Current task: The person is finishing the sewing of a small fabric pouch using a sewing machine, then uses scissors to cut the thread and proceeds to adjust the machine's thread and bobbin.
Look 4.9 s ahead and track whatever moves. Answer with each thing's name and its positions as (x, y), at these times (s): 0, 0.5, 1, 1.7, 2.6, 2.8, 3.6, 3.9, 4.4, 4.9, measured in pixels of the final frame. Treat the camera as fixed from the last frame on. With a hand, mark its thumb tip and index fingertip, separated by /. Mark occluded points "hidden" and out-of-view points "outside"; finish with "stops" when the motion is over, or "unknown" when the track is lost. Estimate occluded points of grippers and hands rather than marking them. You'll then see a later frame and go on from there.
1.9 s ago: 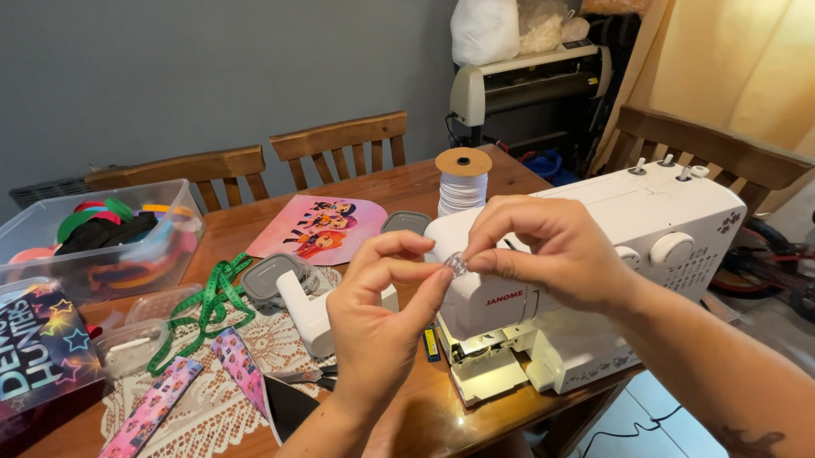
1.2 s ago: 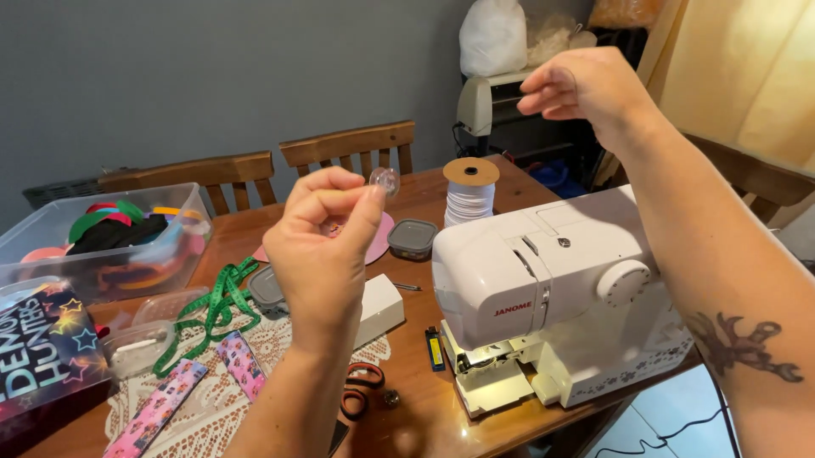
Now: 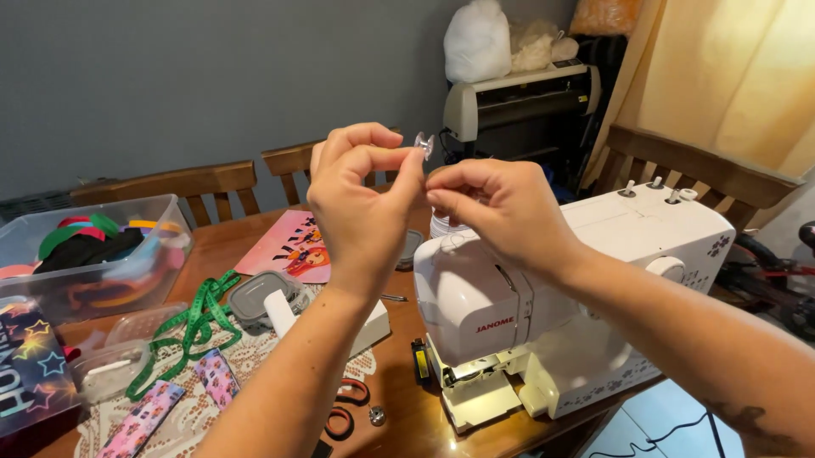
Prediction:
clear plastic bobbin: (424, 145) (418, 176) (441, 193) (457, 206) (461, 216) (453, 210) (458, 214) (455, 200) (543, 133) (683, 178)
thin black sewing thread: (439, 216) (447, 233) (453, 248) (464, 245) (482, 241) hidden hidden hidden hidden hidden
left hand: (415, 154)/(414, 154) (411, 168)/(408, 186) (424, 189)/(425, 194) (457, 212)/(448, 208) (457, 227)/(441, 194) (449, 224)/(412, 195) (454, 228)/(419, 210) (451, 213)/(411, 191) (536, 137)/(519, 115) (580, 190)/(580, 202)
right hand: (431, 196)/(423, 187) (426, 209)/(433, 221) (458, 177)/(457, 183) (467, 218)/(460, 224) (475, 184)/(478, 193) (462, 229)/(465, 235) (461, 250)/(475, 262) (456, 214)/(466, 222) (555, 105)/(535, 117) (676, 168)/(670, 163)

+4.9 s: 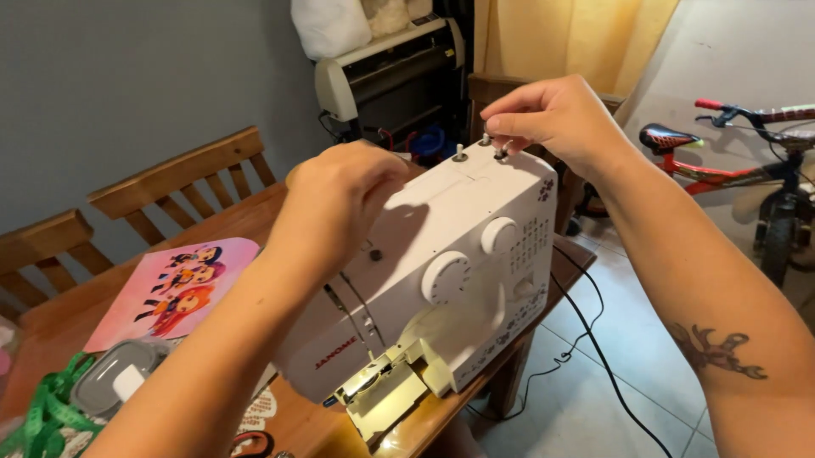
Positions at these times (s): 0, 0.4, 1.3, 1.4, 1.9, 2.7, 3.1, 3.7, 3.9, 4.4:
clear plastic bobbin: (497, 134) (497, 142) (496, 144) (497, 145) (496, 149) hidden hidden (497, 150) stops
thin black sewing thread: hidden (429, 188) (428, 201) (429, 200) (430, 203) (403, 209) (414, 211) stops
left hand: (392, 176)/(396, 189) (361, 226)/(362, 226) (362, 262)/(358, 267) (358, 257)/(357, 268) (357, 248)/(337, 267) (414, 161)/(403, 169) (470, 140)/(460, 140) (458, 145)/(461, 146) stops
right hand: (488, 125)/(483, 120) (494, 137)/(492, 136) (496, 134)/(492, 143) (499, 135)/(494, 145) (493, 132)/(492, 140) (485, 152)/(489, 151) (488, 153)/(491, 143) (510, 144)/(500, 158) (511, 140)/(506, 159) (523, 143)/(516, 161)

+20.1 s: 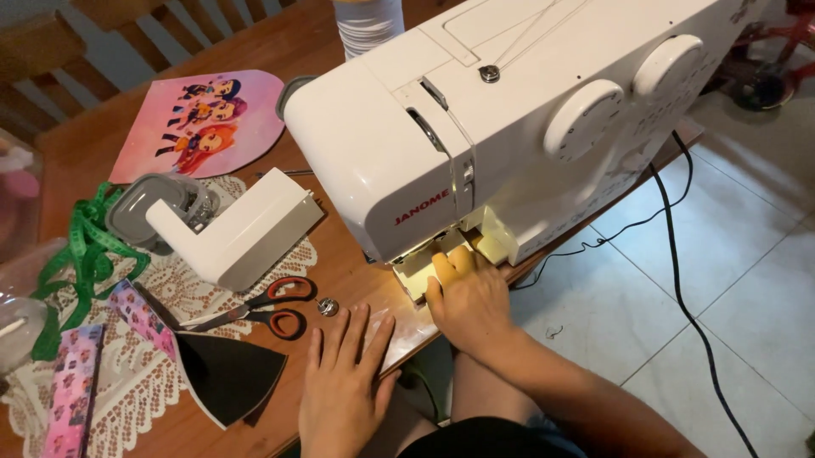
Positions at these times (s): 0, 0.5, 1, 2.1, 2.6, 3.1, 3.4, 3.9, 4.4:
left hand: (396, 373)/(390, 316) (396, 372)/(390, 316) (396, 373)/(391, 316) (399, 370)/(392, 314) (408, 370)/(390, 312) (430, 254)/(378, 211) (429, 251)/(393, 214) (415, 250)/(387, 216) (418, 246)/(384, 204)
right hand: (431, 278)/(457, 291) (435, 287)/(419, 262) (429, 281)/(426, 270) (472, 277)/(471, 267) (444, 240)/(448, 247) (438, 236)/(447, 247) (438, 235)/(448, 251) (436, 232)/(451, 257) (434, 235)/(447, 248)

